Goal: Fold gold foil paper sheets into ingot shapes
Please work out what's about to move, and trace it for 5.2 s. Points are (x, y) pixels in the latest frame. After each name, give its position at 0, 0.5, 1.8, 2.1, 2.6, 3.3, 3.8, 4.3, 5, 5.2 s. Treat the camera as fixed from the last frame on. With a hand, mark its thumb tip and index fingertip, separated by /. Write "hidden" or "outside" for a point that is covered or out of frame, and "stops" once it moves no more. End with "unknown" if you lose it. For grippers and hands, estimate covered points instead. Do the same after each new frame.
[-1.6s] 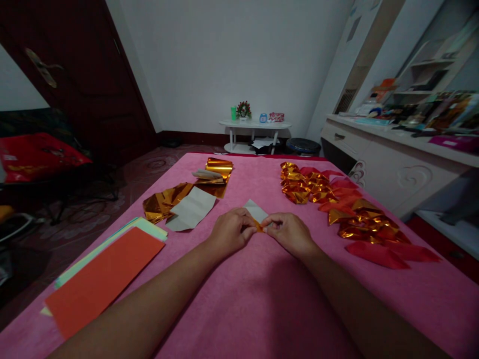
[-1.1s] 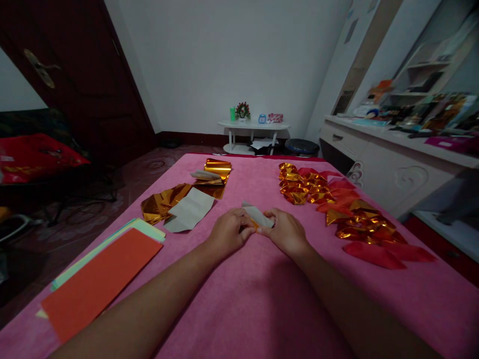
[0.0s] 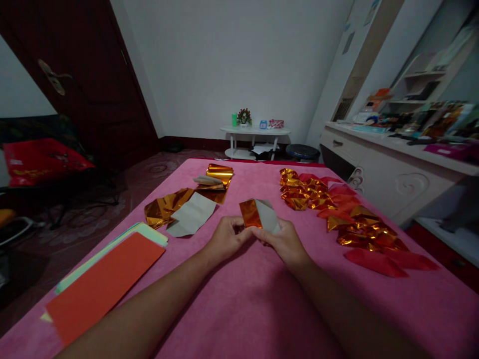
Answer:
gold foil paper sheet: (258, 214) (255, 213) (240, 241) (240, 248) (244, 250) (244, 249) (237, 245) (244, 238) stops
left hand: (260, 228)/(260, 236) (255, 223)/(250, 235) (247, 221)/(242, 225) (248, 228)/(245, 232) (247, 246)/(250, 247) (248, 254)/(246, 247) (242, 224)/(245, 225) (242, 234)/(243, 234) (229, 229)/(243, 232) (225, 229)/(240, 230)
right hand: (254, 228)/(260, 229) (259, 222)/(266, 233) (257, 241)/(258, 243) (260, 242)/(249, 234) (253, 250)/(251, 255) (251, 249)/(249, 250) (252, 259)/(247, 258) (259, 246)/(258, 250) (255, 248)/(253, 247) (255, 246)/(253, 247)

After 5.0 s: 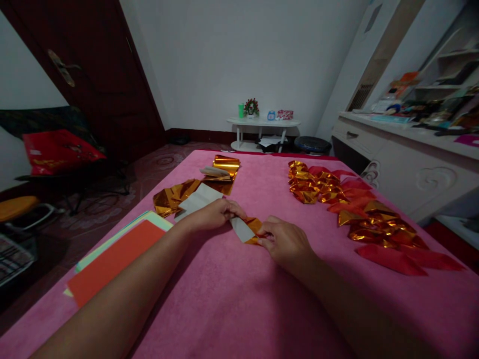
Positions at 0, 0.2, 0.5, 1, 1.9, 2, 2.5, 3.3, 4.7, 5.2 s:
gold foil paper sheet: (247, 230) (247, 230) (252, 232) (252, 232) (257, 219) (258, 217) (258, 217) (262, 231) (264, 221) (260, 218)
left hand: (236, 219)/(250, 223) (232, 220)/(247, 221) (240, 227)/(244, 226) (245, 226)/(252, 213) (250, 218)/(248, 222) (249, 218)/(247, 221) (254, 221)/(246, 217) (259, 221)/(252, 231) (267, 232)/(267, 219) (256, 220)/(261, 215)
right hand: (262, 239)/(260, 239) (263, 238)/(260, 239) (266, 235)/(260, 235) (268, 241)/(264, 240) (271, 222)/(272, 226) (271, 221)/(272, 225) (265, 222)/(268, 217) (267, 222)/(271, 234) (278, 215)/(277, 213) (271, 217)/(271, 215)

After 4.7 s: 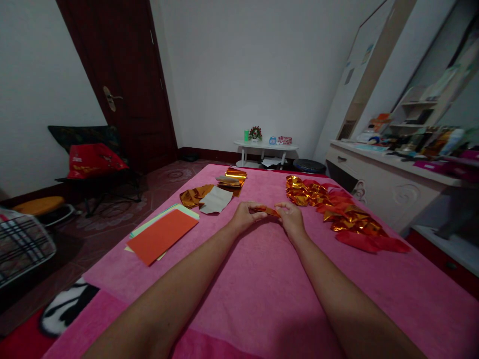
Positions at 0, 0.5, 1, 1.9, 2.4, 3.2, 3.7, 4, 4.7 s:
gold foil paper sheet: (266, 211) (264, 209) (265, 211) (266, 212) (265, 212) (264, 212) (265, 212) (287, 203) (308, 208)
left hand: (269, 216)/(269, 209) (261, 210)/(264, 208) (257, 207)/(254, 212) (260, 203)/(256, 213) (259, 204)/(256, 213) (258, 203)/(258, 213) (258, 202)/(259, 214) (257, 199)/(258, 216) (260, 201)/(259, 219)
right hand: (277, 207)/(276, 207) (272, 206)/(272, 208) (275, 210)/(273, 211) (275, 208)/(275, 215) (275, 207)/(274, 213) (274, 206)/(273, 213) (275, 207)/(273, 214) (297, 204)/(294, 206) (322, 211)/(319, 208)

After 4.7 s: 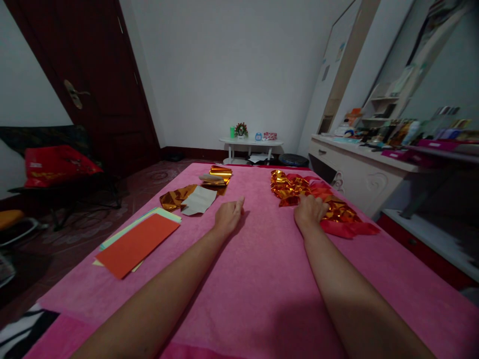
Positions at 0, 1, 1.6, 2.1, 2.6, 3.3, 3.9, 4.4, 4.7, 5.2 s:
gold foil sheet with grey backing: (199, 200) (220, 196) (251, 208) (246, 211) (246, 211) (260, 198) (249, 199) (250, 195) (245, 193) (249, 192)
loose bunch of gold foil sheets: (176, 196) (176, 196) (176, 196) (187, 196) (190, 193) (193, 202) stops
left hand: (242, 198)/(243, 216) (227, 207)/(224, 208) (257, 224)/(245, 219) (199, 194)/(198, 194) (194, 203)/(192, 203) (242, 209)/(238, 190) (248, 209)/(246, 208) (249, 212)/(245, 211) (251, 212)/(242, 211) (251, 211)/(247, 209)
right hand: (303, 203)/(300, 200) (258, 208)/(250, 193) (267, 210)/(259, 208) (263, 215)/(251, 211) (263, 215)/(251, 212) (263, 202)/(261, 198) (258, 208)/(254, 202) (256, 210)/(253, 205) (257, 206)/(255, 201) (255, 211)/(254, 207)

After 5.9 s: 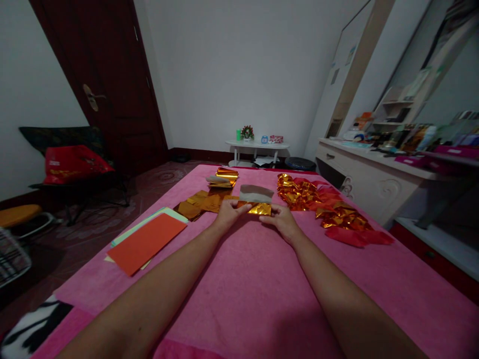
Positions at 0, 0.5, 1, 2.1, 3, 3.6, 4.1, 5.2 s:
right hand: (260, 218)/(258, 207) (263, 209)/(262, 212) (265, 207)/(267, 214) (269, 205)/(271, 212) (270, 203)/(270, 207) stops

